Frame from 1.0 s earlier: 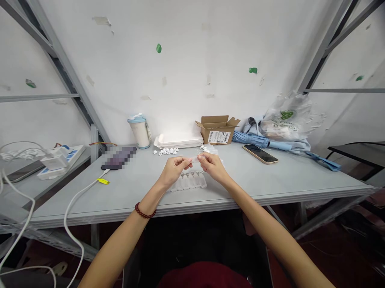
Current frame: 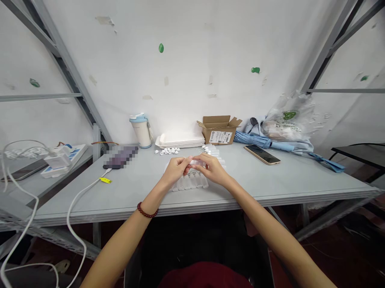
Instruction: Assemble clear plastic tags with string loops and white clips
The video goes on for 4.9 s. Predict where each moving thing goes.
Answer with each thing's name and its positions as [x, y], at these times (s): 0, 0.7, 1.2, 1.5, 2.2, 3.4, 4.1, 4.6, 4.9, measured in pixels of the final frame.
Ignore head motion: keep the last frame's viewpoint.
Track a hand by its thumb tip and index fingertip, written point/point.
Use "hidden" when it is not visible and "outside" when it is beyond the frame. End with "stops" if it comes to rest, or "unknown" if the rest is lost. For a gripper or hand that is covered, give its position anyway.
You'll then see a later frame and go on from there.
small clear plastic bottle with white cap: [195, 162] [217, 165] [217, 166] [219, 166] [219, 166] hidden hidden hidden hidden
small clear plastic bottle: [204, 182] [204, 182] [204, 182] [204, 182] [204, 182] [205, 181] [206, 179] [201, 162] [200, 163]
small white cap: hidden hidden hidden hidden hidden hidden [171, 153] [181, 156] [187, 159]
left hand: [195, 156]/[189, 170] [194, 159]/[192, 167] [193, 160]/[192, 167] [192, 159]/[191, 166] [155, 147]/[157, 150] [158, 157]/[160, 156] [171, 156]/[173, 154] [182, 157]/[182, 154] [191, 158]/[191, 157]
right hand: [192, 166]/[190, 161] [216, 166]/[215, 167] [215, 168]/[216, 167] [213, 157]/[214, 156] [216, 140]/[214, 140] [205, 178]/[213, 181] [203, 176]/[212, 177] [198, 163]/[201, 165] [197, 164]/[196, 161]

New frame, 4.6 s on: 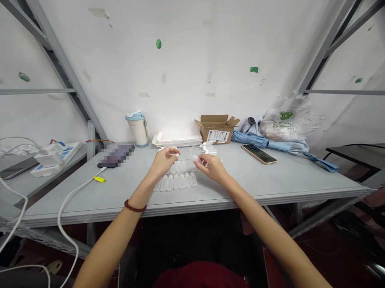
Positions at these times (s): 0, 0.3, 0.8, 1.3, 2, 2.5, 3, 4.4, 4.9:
small white cap: [178, 155] [184, 158] [185, 157] [187, 159] [189, 158] [191, 160] stops
left hand: [179, 156]/[179, 153] [188, 157]/[188, 156] [189, 156]/[189, 154] [190, 156]/[189, 155] [190, 157]/[189, 156] [193, 160]/[192, 162] [193, 160]/[189, 171] [193, 161]/[189, 174] [194, 162]/[192, 166]
right hand: [195, 162]/[198, 164] [194, 164]/[192, 160] [192, 164]/[190, 157] [194, 160]/[195, 158] [197, 156]/[198, 158] [199, 151]/[202, 156] [199, 152]/[202, 156] [198, 152]/[200, 159] [197, 155]/[200, 163]

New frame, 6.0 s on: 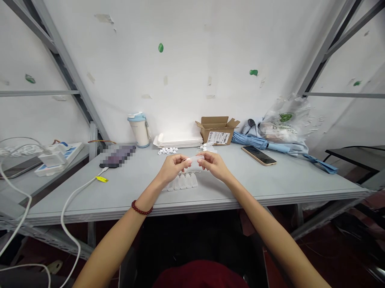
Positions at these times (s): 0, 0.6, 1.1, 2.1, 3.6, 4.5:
small clear plastic bottle: [196, 161] [197, 159] [196, 157] [197, 158] [212, 152] [212, 146]
left hand: [194, 160]/[191, 164] [193, 157]/[192, 167] [191, 154]/[191, 166] [193, 158]/[192, 166] [186, 155]/[185, 158] [181, 154]/[182, 154]
right hand: [197, 160]/[196, 158] [199, 160]/[196, 155] [200, 158]/[196, 154] [201, 153]/[198, 158] [213, 148]/[209, 154] [215, 149]/[211, 145]

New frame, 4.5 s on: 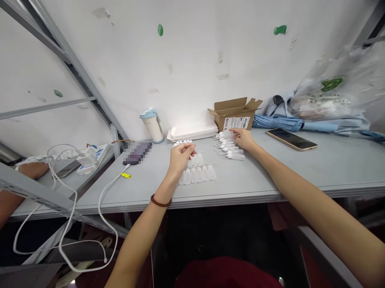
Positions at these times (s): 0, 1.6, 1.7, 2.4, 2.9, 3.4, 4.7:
small clear plastic bottle: [212, 173] [206, 174] [206, 176] [208, 159] [208, 161] [210, 162] [215, 159]
small white cap: hidden hidden [182, 136] [199, 150] [202, 156] [205, 159] [210, 157]
left hand: [195, 147]/[196, 147] [187, 140]/[186, 141] [184, 137]/[183, 138] [201, 151]/[202, 152] [206, 158]/[208, 160] [206, 160]/[209, 161] [214, 155]/[212, 163]
right hand: [232, 137]/[228, 134] [212, 175]/[210, 178] [212, 175]/[210, 178] [210, 165]/[207, 164] [216, 169]/[214, 170] [218, 166]/[220, 166] [217, 158]/[223, 155]

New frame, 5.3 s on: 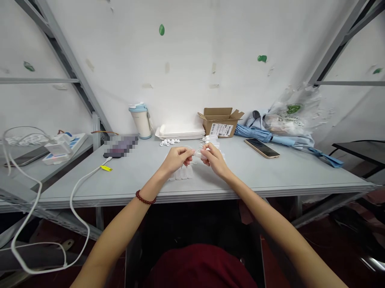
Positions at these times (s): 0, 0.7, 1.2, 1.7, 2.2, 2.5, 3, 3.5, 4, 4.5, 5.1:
small clear plastic bottle: [199, 154] [198, 151] [196, 151] [197, 151] [198, 151] [199, 151] [197, 153] [215, 141] stops
small white cap: [194, 153] [192, 151] [190, 150] [192, 150] [191, 151] [193, 151] [192, 152] [202, 144] [208, 139] stops
left hand: [197, 150]/[193, 160] [195, 150]/[191, 157] [191, 145]/[190, 157] [194, 148]/[189, 160] [192, 152]/[193, 155] [194, 150]/[194, 155] [194, 148]/[187, 161] [185, 145]/[184, 152] [166, 135]/[167, 138] [161, 143]/[164, 141] [162, 148]/[164, 147]
right hand: [201, 150]/[204, 152] [203, 148]/[201, 151] [200, 150]/[199, 149] [200, 150]/[201, 153] [202, 148]/[203, 153] [203, 146]/[204, 151] [199, 152]/[201, 155] [213, 138]/[213, 142] [216, 139]/[215, 138] [217, 142]/[217, 139] [219, 141]/[218, 138]

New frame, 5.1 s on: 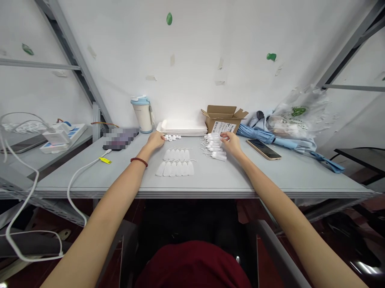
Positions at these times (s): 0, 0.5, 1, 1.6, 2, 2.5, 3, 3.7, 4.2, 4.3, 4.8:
small clear plastic bottle: [191, 169] [191, 169] [191, 168] [196, 172] [195, 166] [195, 165] [196, 163] [198, 155] [199, 152] [200, 152] [204, 149]
small white cap: hidden [166, 139] [172, 142] [187, 147] [190, 147] [191, 150] [194, 154] [195, 146] stops
left hand: [162, 143]/[165, 142] [162, 146]/[167, 144] [169, 146]/[174, 143] [188, 147]/[187, 145] [194, 147]/[192, 146] [195, 150]/[191, 148] [198, 155]/[196, 153] [196, 146]/[198, 143] [198, 147]/[197, 147] stops
right hand: [222, 139]/[220, 136] [207, 144]/[205, 145] [193, 165]/[189, 164] [192, 169]/[192, 174] [195, 165]/[191, 165] [196, 165]/[192, 168] [197, 165]/[193, 168] [201, 159]/[204, 156] [198, 158]/[200, 158] [199, 158]/[201, 158] [205, 145]/[208, 148]

